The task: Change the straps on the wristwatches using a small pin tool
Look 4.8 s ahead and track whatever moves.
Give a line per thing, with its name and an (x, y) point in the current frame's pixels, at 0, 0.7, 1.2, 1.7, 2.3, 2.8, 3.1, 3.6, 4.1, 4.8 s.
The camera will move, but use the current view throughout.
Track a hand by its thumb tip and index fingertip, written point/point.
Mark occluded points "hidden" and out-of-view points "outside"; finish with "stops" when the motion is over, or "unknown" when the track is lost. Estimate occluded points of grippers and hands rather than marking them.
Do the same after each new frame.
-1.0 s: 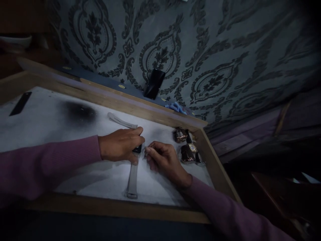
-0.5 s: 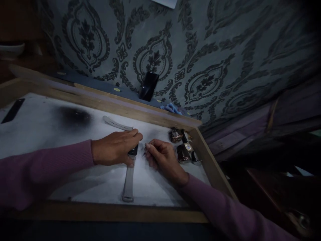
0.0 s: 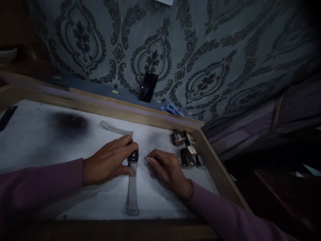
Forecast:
small metal pin tool: (147, 159) (150, 150) (144, 152) (144, 153) (138, 158) (139, 157) (142, 154) (140, 155) stops
right hand: (145, 156)/(148, 167) (147, 143)/(148, 152) (142, 147)/(144, 153) (140, 148)/(143, 155) (137, 158)/(138, 167) (137, 154)/(140, 162) (139, 148)/(142, 154) (138, 150)/(140, 155) (136, 156)/(138, 164) (137, 156)/(139, 164)

